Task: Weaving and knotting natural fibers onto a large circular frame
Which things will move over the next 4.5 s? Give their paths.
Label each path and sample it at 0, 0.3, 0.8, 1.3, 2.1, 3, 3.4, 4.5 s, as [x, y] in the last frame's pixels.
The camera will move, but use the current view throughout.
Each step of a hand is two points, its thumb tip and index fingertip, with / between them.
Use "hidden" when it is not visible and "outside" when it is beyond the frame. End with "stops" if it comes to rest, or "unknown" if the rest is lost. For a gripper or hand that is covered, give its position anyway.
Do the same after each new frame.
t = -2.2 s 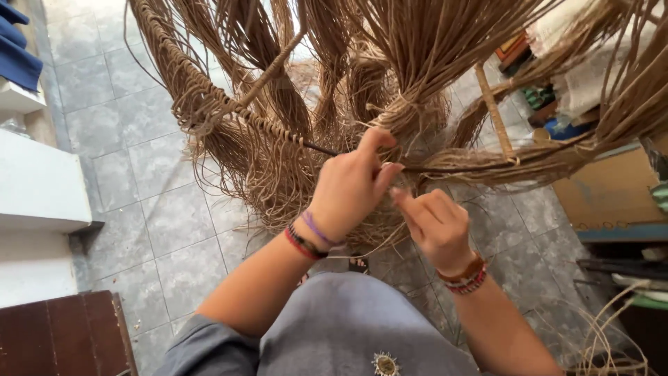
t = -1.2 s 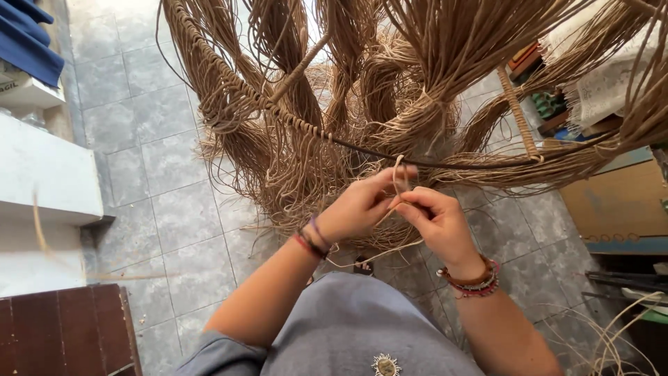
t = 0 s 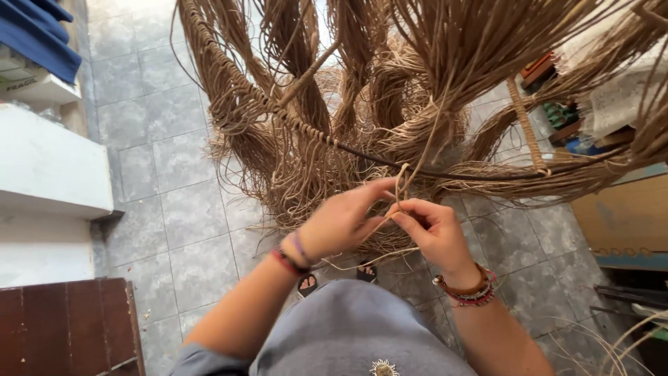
tan fiber strand: [401, 194] [392, 196] [388, 187] [376, 194] [367, 190] [354, 188] [325, 176] hidden
left hand: [385, 221]/[400, 176] [385, 233]/[385, 189] [372, 236]/[376, 180] [332, 102]/[340, 146] [327, 148]/[339, 171] [333, 225]/[348, 229] [299, 206]/[328, 180] outside
right hand: [393, 213]/[389, 214] [384, 217]/[379, 218] [380, 208]/[375, 206] [390, 204]/[385, 202] [369, 226]/[359, 225] [369, 163]/[375, 166] [321, 147]/[345, 163] outside

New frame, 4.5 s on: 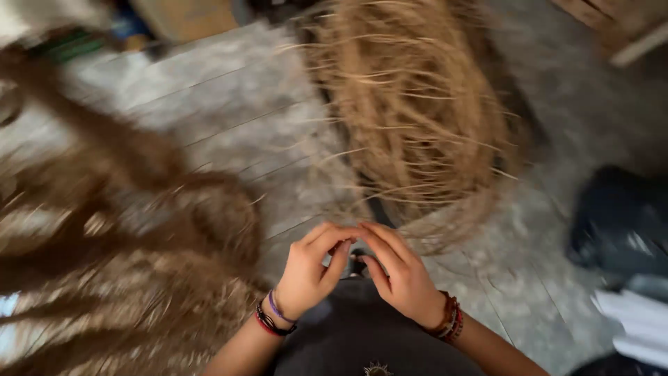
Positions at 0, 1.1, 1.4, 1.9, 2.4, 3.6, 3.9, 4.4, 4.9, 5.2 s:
tan fiber strand: hidden [493, 151] [477, 157] [503, 184] [520, 192] [562, 165] [557, 167] [532, 179] [470, 228] [430, 256]
left hand: [346, 243]/[362, 237] [460, 134]/[461, 151] [492, 100]/[508, 111] [496, 203]/[503, 190] [555, 146]/[563, 159] [557, 57]/[559, 78] [570, 97]/[573, 122] [537, 87]/[535, 108] [441, 161]/[451, 177] [393, 215]/[408, 227]
right hand: [365, 259]/[359, 231] [504, 150]/[504, 149] [483, 178]/[475, 174] [532, 154]/[517, 161] [497, 215]/[494, 221] [561, 220]/[553, 229] [544, 195]/[533, 197] [533, 216]/[515, 230] [490, 241]/[473, 254] [438, 255]/[436, 273]

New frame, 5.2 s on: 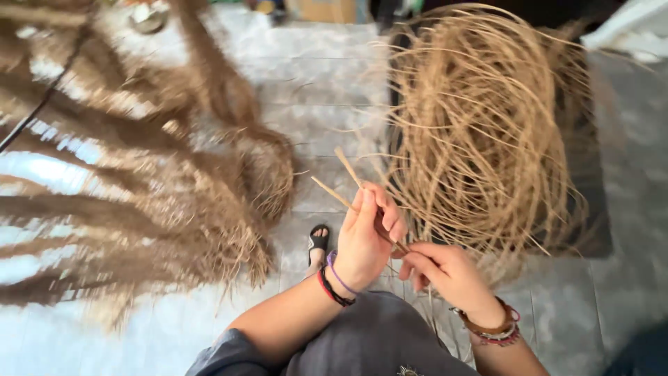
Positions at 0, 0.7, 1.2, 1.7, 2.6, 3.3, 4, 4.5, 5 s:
tan fiber strand: [397, 247] [270, 288] [157, 270] [99, 248] [92, 162] [64, 167] [80, 176] [72, 155] [52, 140]
left hand: [370, 190]/[382, 207] [268, 306]/[243, 248] [106, 329]/[86, 292] [58, 304]/[49, 273] [76, 212]/[75, 209] [14, 206]/[30, 207] [16, 223]/[24, 226] outside [84, 156]/[29, 141]
right hand: [408, 254]/[401, 271] [281, 274]/[277, 271] [211, 246]/[214, 244] [147, 221]/[160, 223] [118, 124]/[132, 125] [104, 137]/[129, 137] [135, 135]/[147, 133] [69, 123]/[73, 127] [49, 131]/[50, 132]

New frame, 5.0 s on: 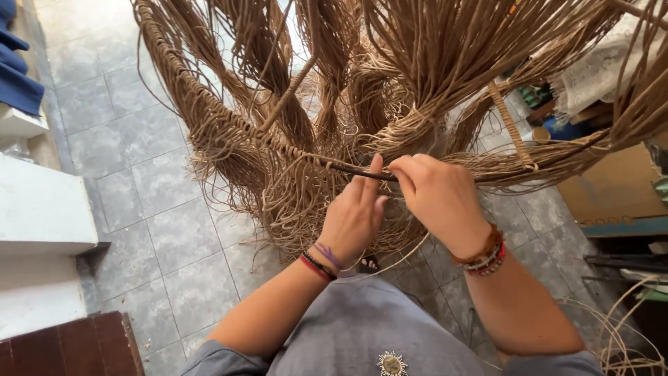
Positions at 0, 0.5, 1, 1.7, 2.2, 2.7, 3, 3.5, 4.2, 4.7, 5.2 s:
tan fiber strand: [386, 172] [400, 207] [400, 203] [383, 211] [387, 206] [380, 202] [374, 201] [368, 198] [349, 206] [354, 206] [344, 203]
left hand: [380, 195]/[376, 158] [407, 264]/[391, 259] [393, 177]/[387, 161] [368, 247]/[375, 272] [391, 250]/[392, 240] [390, 253]/[377, 269] [387, 260]/[387, 262] [389, 219]/[382, 232] [303, 251]/[295, 255] [326, 243]/[311, 230] [293, 150]/[313, 187]
right hand: [396, 174]/[393, 168] [401, 250]/[391, 210] [410, 213]/[406, 206] [390, 213]/[391, 208] [396, 211]/[396, 206] [385, 214]/[386, 207] [380, 212]/[382, 207] [376, 203]/[377, 201] [351, 205]/[353, 202] [361, 202]/[362, 198] [360, 203]/[360, 203]

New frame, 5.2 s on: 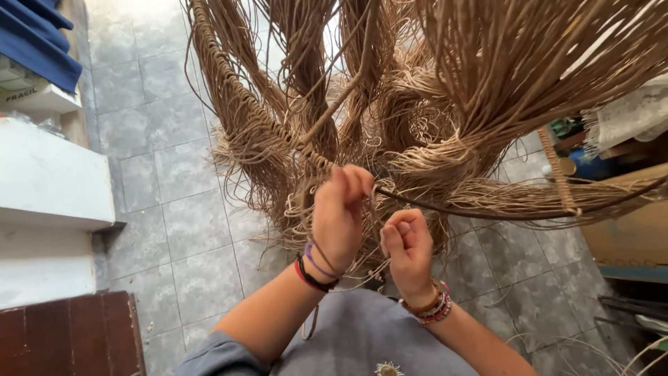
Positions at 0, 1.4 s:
left hand: [332, 168]/[347, 206] [329, 240]/[355, 253]
right hand: [388, 225]/[387, 224] [369, 254]/[376, 256]

